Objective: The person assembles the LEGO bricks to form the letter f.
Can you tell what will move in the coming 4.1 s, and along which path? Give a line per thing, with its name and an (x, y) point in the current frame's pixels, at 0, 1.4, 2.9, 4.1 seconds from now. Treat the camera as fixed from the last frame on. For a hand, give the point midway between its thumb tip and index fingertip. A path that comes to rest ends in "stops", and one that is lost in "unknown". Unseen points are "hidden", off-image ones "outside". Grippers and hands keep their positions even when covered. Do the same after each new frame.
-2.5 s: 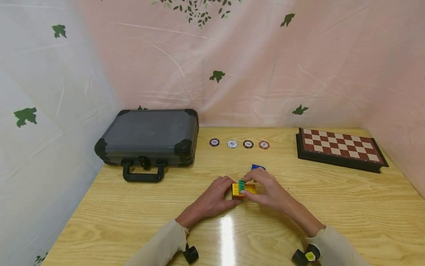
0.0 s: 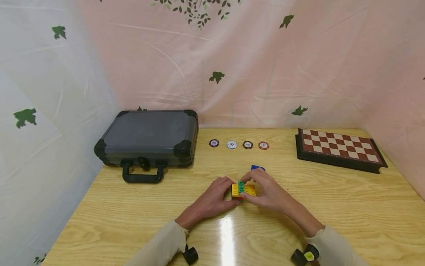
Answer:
right hand: (242, 190) (259, 176) stops

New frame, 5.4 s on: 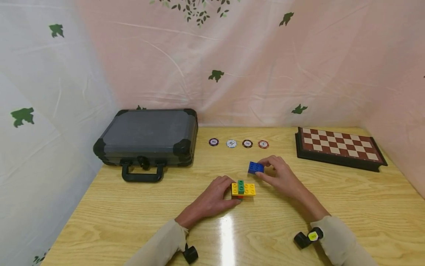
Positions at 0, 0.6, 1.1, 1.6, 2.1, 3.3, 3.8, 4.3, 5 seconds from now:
blue curved LEGO brick: (256, 168) (255, 168) (253, 169) (252, 170) (251, 172) (248, 179) stops
right hand: (258, 169) (257, 169) (256, 171) (255, 171) (254, 173) (251, 182) (250, 184) stops

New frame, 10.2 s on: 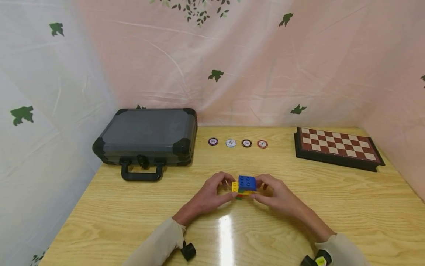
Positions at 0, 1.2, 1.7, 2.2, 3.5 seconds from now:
small green LEGO brick: (241, 191) (242, 178) (243, 172) (243, 169) (240, 167)
blue curved LEGO brick: (247, 183) (247, 170) (248, 165) (248, 162) (245, 164)
yellow, red and green LEGO stack: (242, 194) (242, 185) (243, 181) (243, 177) (241, 175)
left hand: (236, 187) (236, 180) (237, 175) (238, 172) (236, 171)
right hand: (253, 190) (253, 181) (254, 176) (253, 173) (251, 173)

